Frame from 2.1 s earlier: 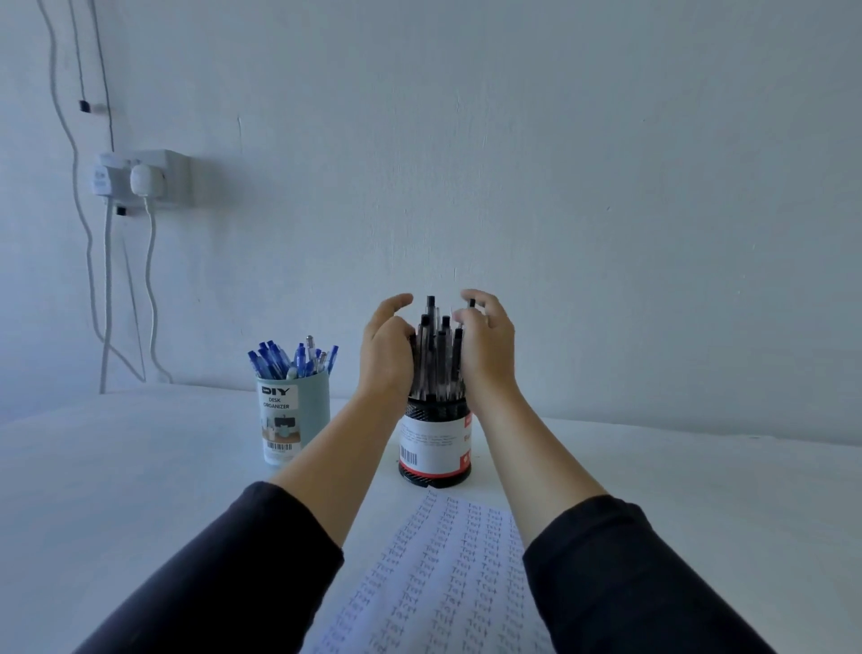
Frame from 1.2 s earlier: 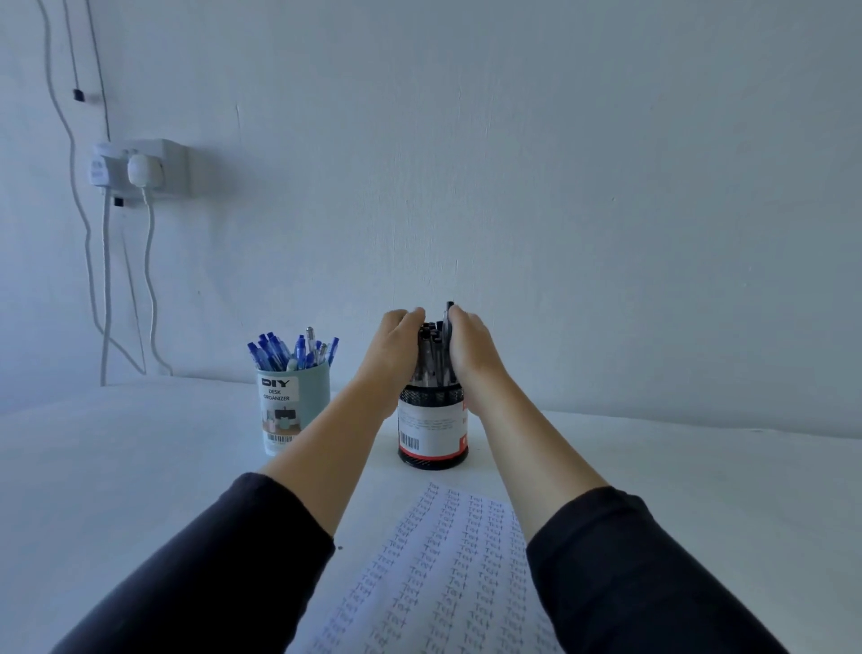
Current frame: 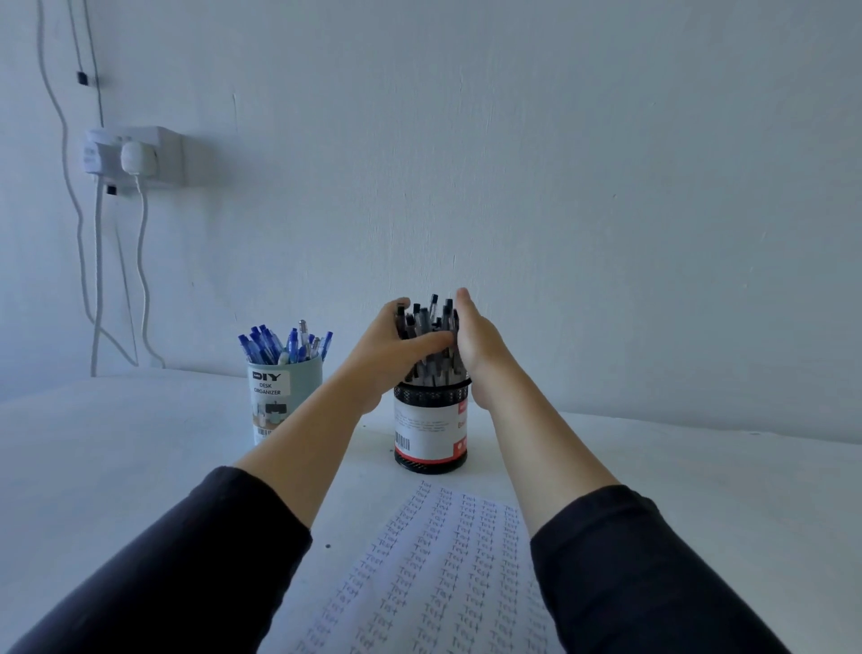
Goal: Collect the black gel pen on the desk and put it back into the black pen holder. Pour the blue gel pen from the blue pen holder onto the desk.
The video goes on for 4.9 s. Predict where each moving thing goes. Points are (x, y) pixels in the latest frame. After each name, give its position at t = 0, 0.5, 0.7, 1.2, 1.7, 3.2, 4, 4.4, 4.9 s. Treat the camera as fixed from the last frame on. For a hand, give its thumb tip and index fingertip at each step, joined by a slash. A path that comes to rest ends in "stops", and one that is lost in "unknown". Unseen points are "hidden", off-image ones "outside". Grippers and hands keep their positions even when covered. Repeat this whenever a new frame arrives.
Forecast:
bunch of black gel pens: (430, 337) (435, 358) (434, 355) (433, 355) (447, 350) (736, 380) stops
black mesh pen holder: (431, 427) (431, 427) (431, 427) (431, 428) (452, 421) (723, 463) stops
light blue DIY pen holder: (283, 396) (283, 396) (283, 396) (283, 396) (283, 396) (286, 403) (306, 419) (264, 394) (182, 388)
bunch of blue gel pens: (283, 348) (283, 348) (283, 348) (283, 348) (283, 348) (283, 347) (330, 478) (309, 471) (270, 493)
left hand: (453, 332)/(411, 296) (427, 309)/(414, 301) (426, 326)/(391, 310) (444, 399)/(428, 347) (426, 519)/(405, 424) (328, 409)/(232, 369) (289, 461)/(318, 397) (223, 443)/(283, 381) (188, 430)/(139, 349)
right hand: (457, 294)/(426, 325) (452, 307)/(435, 317) (469, 304)/(454, 311) (444, 356)/(446, 347) (428, 392)/(444, 370) (491, 488)/(499, 490) (328, 441)/(379, 401) (295, 485)/(337, 459) (269, 519)/(333, 435)

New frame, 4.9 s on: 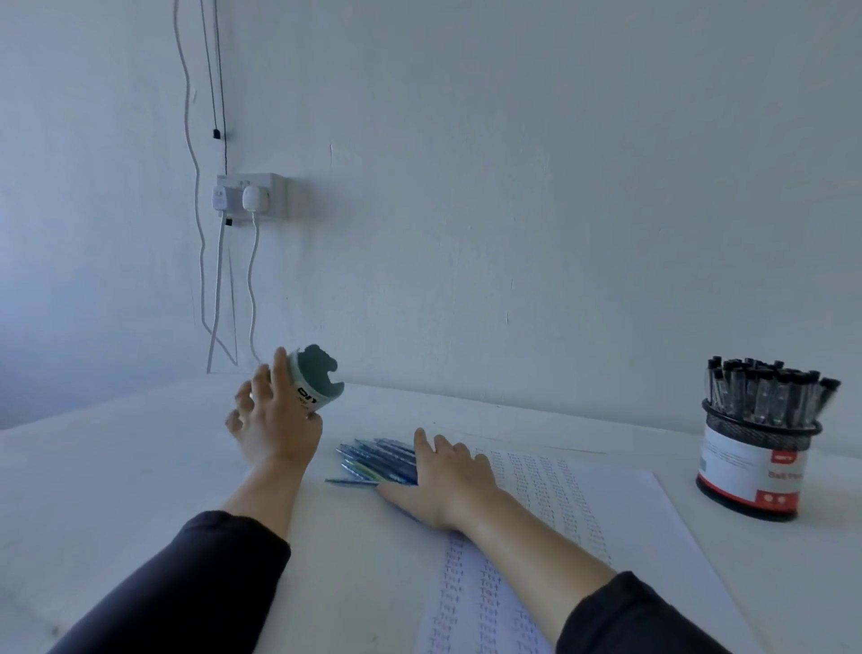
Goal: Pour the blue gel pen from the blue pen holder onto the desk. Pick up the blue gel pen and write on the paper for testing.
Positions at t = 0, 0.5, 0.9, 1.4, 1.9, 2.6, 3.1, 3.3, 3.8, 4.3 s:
light blue DIY pen holder: (307, 383) (319, 402) (318, 410) stops
bunch of blue gel pens: (381, 463) (402, 473) (420, 461) (416, 462) (366, 457) (373, 463) stops
sheet of paper with writing: (566, 533) (566, 533) (566, 533) (562, 569) (543, 555) (534, 544) (553, 543) stops
blue gel pen: hidden hidden hidden (451, 449) (451, 449) (427, 454) (448, 457) (464, 426) (458, 432) (470, 447)
left hand: (307, 416)/(277, 352) (342, 406)/(264, 360) (451, 458)/(435, 441) (403, 441)/(394, 427) (485, 457)/(469, 438) (450, 471)/(447, 450) (455, 454)/(476, 454) (471, 424)/(489, 419) (522, 466)/(478, 464) (481, 451)/(494, 434)
right hand: (377, 483)/(418, 426) (446, 448)/(438, 466) (479, 451)/(454, 437) (586, 533)/(562, 492) (570, 519)/(571, 489) (577, 509)/(566, 485) (593, 500)/(578, 496) (595, 509)/(578, 495) (597, 509)/(580, 495) (597, 512)/(585, 495)

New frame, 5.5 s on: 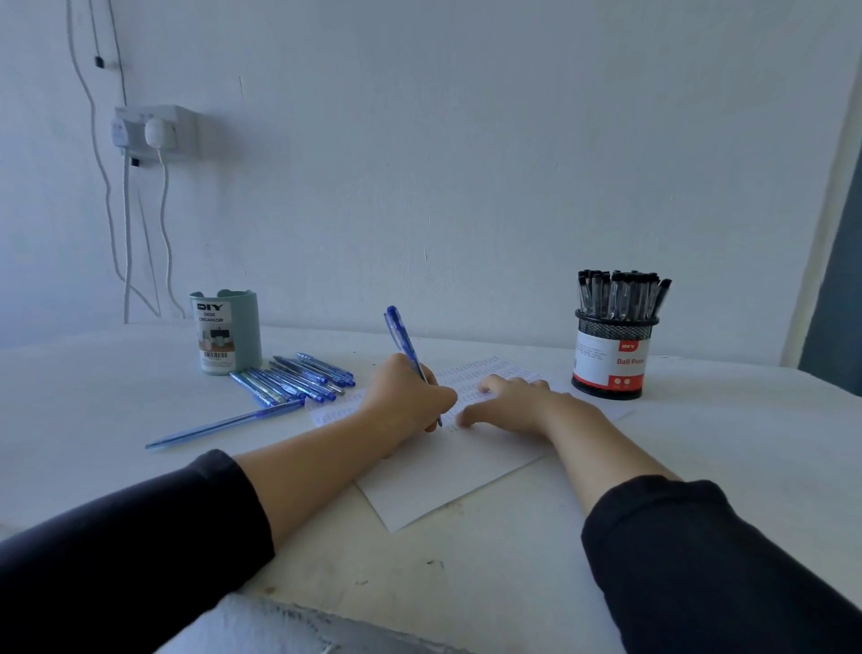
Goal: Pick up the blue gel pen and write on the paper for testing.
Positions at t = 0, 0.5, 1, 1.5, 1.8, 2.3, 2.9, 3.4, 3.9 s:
blue gel pen: (411, 360) (417, 360) (415, 362) (418, 362) (419, 363) (424, 364) (368, 348) (353, 338) (344, 332)
left hand: (439, 399)/(440, 405) (438, 400)/(437, 404) (440, 398)/(438, 403) (441, 398)/(438, 403) (445, 399)/(439, 402) (444, 403)/(442, 414) (414, 356)/(414, 368) (386, 328)/(380, 335) (368, 314)/(390, 332)
right hand: (456, 418)/(477, 384) (455, 418)/(477, 384) (454, 419)/(476, 385) (455, 418)/(477, 386) (456, 417)/(476, 384) (456, 418)/(475, 385) (455, 421)/(476, 385) (441, 424)/(457, 387) (442, 424)/(458, 385)

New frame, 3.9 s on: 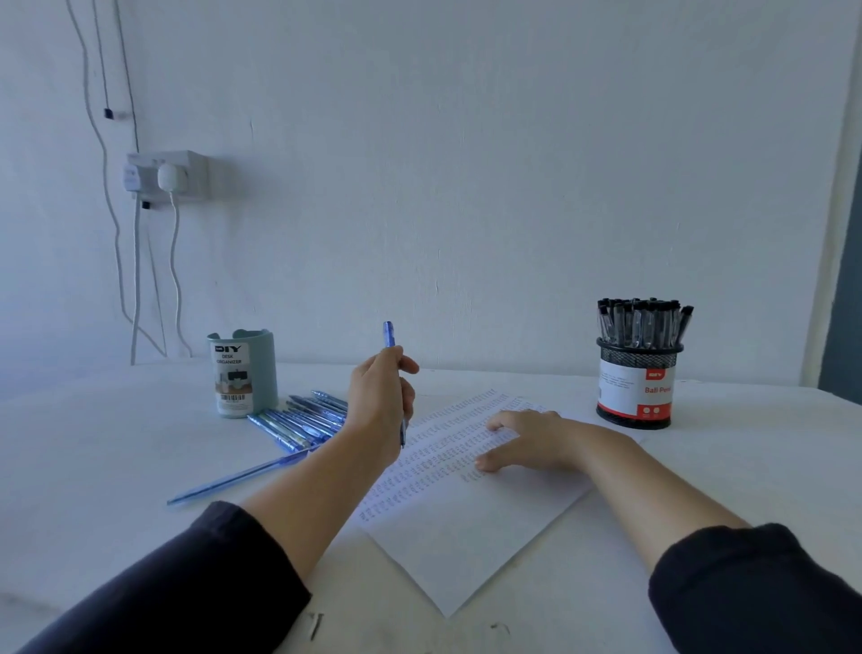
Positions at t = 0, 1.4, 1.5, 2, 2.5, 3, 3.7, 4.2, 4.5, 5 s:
blue gel pen: (396, 382) (589, 421) (592, 428) (573, 410) stops
blue gel pen: (242, 475) (242, 475) (242, 475) (255, 465) (268, 455) (411, 379) (401, 381) (389, 370) (403, 391) (412, 406)
left hand: (394, 352)/(417, 370) (420, 402)/(423, 410) (421, 408)/(426, 418) (354, 406)/(365, 410) (275, 447)/(271, 445) (444, 382)/(417, 391) (466, 399)/(414, 401) (402, 334)/(424, 385) (452, 412)/(451, 417) (457, 438)/(453, 435)
right hand: (472, 463)/(482, 420) (619, 414)/(613, 403) (620, 423)/(616, 411) (422, 462)/(428, 436) (478, 467)/(461, 444) (479, 422)/(473, 416) (473, 460)/(467, 429) (475, 488)/(458, 435) (473, 480)/(462, 429) (474, 479)/(463, 429)

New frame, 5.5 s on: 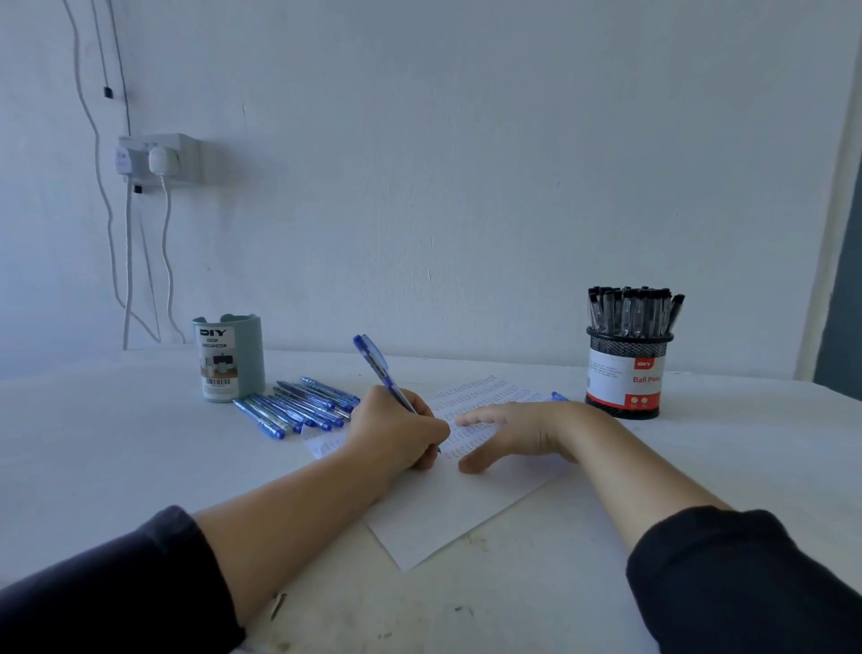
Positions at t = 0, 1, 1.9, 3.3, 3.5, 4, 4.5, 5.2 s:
blue gel pen: (397, 392) (403, 393) (404, 391) (364, 376) (369, 341) (367, 364) (386, 365) (577, 409)
left hand: (433, 436)/(434, 434) (435, 437)/(436, 437) (438, 439)/(437, 438) (400, 382)/(410, 395) (386, 342)/(389, 340) (370, 352)/(389, 348) (398, 349)/(403, 359) (337, 366)/(351, 373)
right hand: (454, 467)/(448, 416) (455, 465)/(449, 416) (454, 466)/(450, 415) (456, 465)/(450, 416) (454, 464)/(449, 416) (453, 466)/(446, 417) (428, 392)/(433, 395) (582, 400)/(590, 394)

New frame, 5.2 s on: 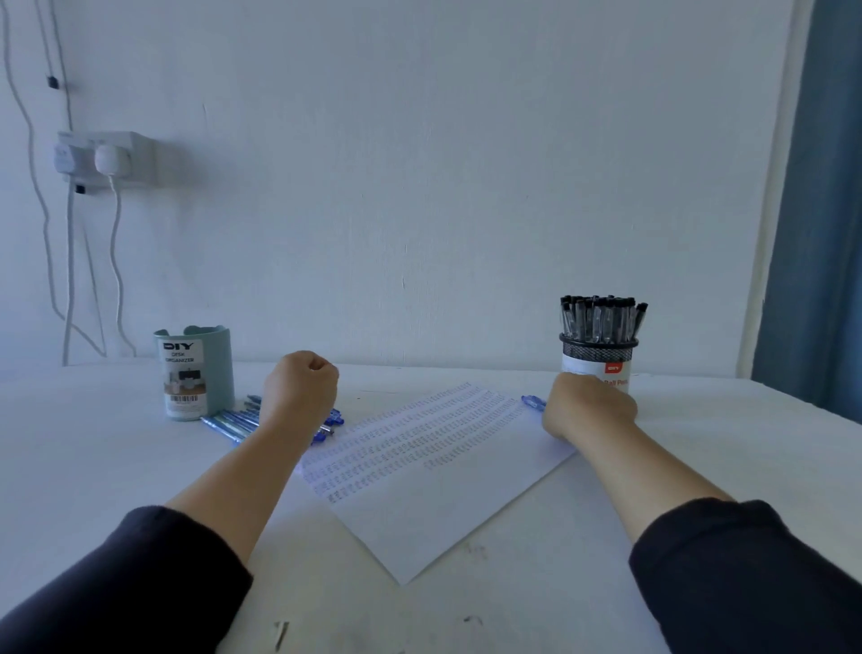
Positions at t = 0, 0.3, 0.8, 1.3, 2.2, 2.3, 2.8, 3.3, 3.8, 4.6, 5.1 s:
blue gel pen: hidden hidden (287, 415) (293, 352) (325, 380) (338, 367) (364, 393) (370, 403) (374, 407) stops
left hand: (318, 379)/(331, 385) (265, 376)/(286, 375) (272, 412)/(311, 409) (334, 339)/(336, 332) (337, 375)/(347, 355) (335, 349)/(350, 333) (421, 414)/(412, 406) (425, 437)/(419, 430) (414, 448)/(414, 443) stops
right hand: (559, 404)/(566, 398) (500, 416)/(512, 400) (429, 466)/(435, 421) (438, 468)/(442, 424) (449, 467)/(441, 423) (448, 477)/(441, 425) stops

